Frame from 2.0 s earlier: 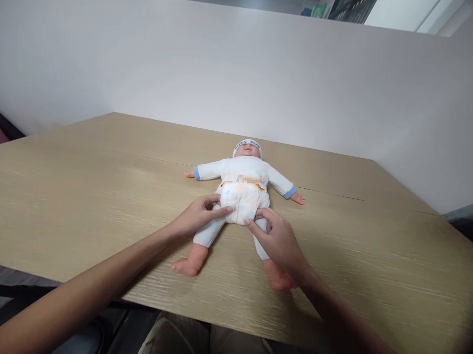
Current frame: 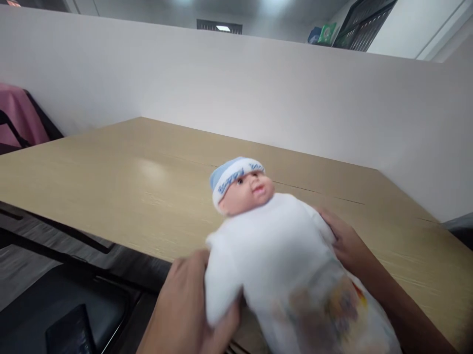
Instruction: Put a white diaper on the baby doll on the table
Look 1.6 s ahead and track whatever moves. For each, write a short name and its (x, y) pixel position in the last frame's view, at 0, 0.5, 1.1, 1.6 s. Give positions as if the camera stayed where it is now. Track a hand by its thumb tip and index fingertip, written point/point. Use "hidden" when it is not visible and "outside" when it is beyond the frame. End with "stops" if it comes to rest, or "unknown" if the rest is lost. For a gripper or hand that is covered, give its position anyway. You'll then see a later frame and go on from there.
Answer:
baby doll in white outfit: (292, 275) outside outside outside
white diaper with orange print: (336, 323) outside outside outside
right hand: (306, 232)/(296, 210) outside/(242, 329) outside outside

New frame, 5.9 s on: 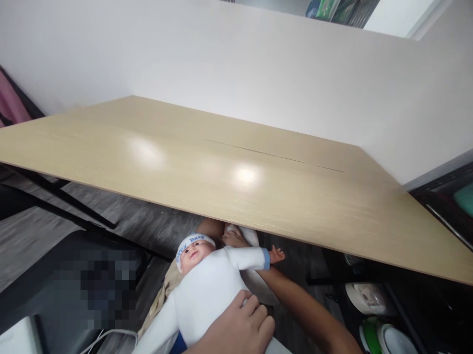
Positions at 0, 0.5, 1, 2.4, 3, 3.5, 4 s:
baby doll in white outfit: (218, 305) (218, 306) (219, 308) (236, 298) (254, 245) (252, 186) (252, 154)
left hand: (274, 331)/(262, 326) (272, 331)/(261, 327) (274, 345)/(264, 337) unknown

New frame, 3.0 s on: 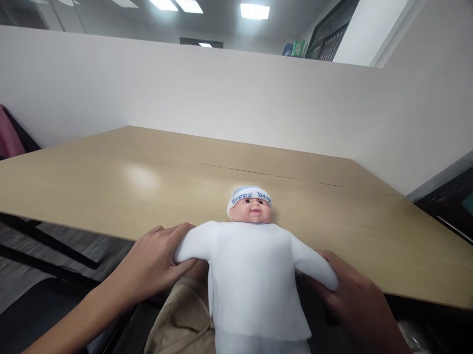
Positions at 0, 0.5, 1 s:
baby doll in white outfit: (255, 290) (248, 210) (246, 175)
left hand: (194, 251)/(193, 238) (217, 189)/(206, 188) (224, 165)/(214, 161)
right hand: (306, 268)/(307, 259) (281, 202)/(286, 205) (268, 173)/(275, 175)

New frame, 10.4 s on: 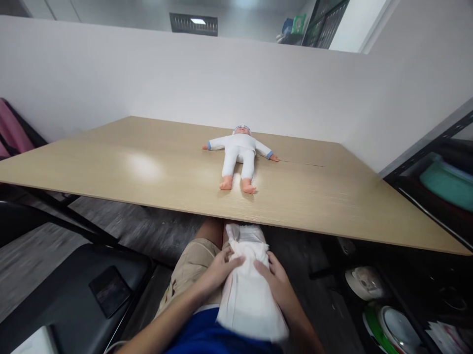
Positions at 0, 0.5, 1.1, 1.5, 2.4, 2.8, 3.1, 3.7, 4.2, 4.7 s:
baby doll in white outfit: (240, 150) (240, 150) (240, 150) (240, 150) (241, 143) (246, 140) (250, 136) (248, 135) (247, 138) (243, 138)
white diaper with orange print: (248, 283) (238, 229) (234, 205) (229, 208) (233, 206) (233, 187) (234, 174) (234, 170) (234, 165) (238, 160)
left hand: (249, 257)/(247, 250) (234, 225)/(232, 221) unknown
right hand: (254, 259)/(254, 253) (245, 229)/(247, 224) (238, 214)/(237, 196) (228, 212)/(227, 195) (226, 204)/(226, 187) (225, 174)/(228, 165) (227, 163)/(229, 155) unknown

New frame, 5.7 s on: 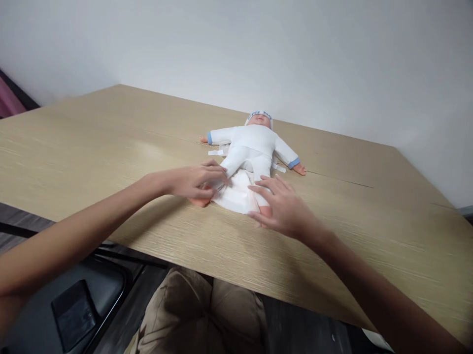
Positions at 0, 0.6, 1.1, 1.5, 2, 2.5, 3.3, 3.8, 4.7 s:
white diaper with orange print: (239, 191) (255, 160) (252, 159) (250, 162) (251, 166) (249, 176) (248, 178) (249, 172) (243, 173)
left hand: (214, 193)/(230, 186) (240, 138)/(237, 140) (247, 135)/(244, 138) (247, 137)/(241, 142) (243, 138)/(237, 141) (280, 165)/(274, 158) (277, 173)/(273, 159) (265, 160)/(272, 143) (217, 156)/(207, 161)
right hand: (251, 210)/(249, 188) (273, 151)/(272, 159) (268, 146)/(261, 147) (265, 149)/(261, 149) (275, 155)/(275, 158) (283, 176)/(288, 179) (286, 169)/(290, 179) (266, 152)/(268, 158) (232, 154)/(232, 152)

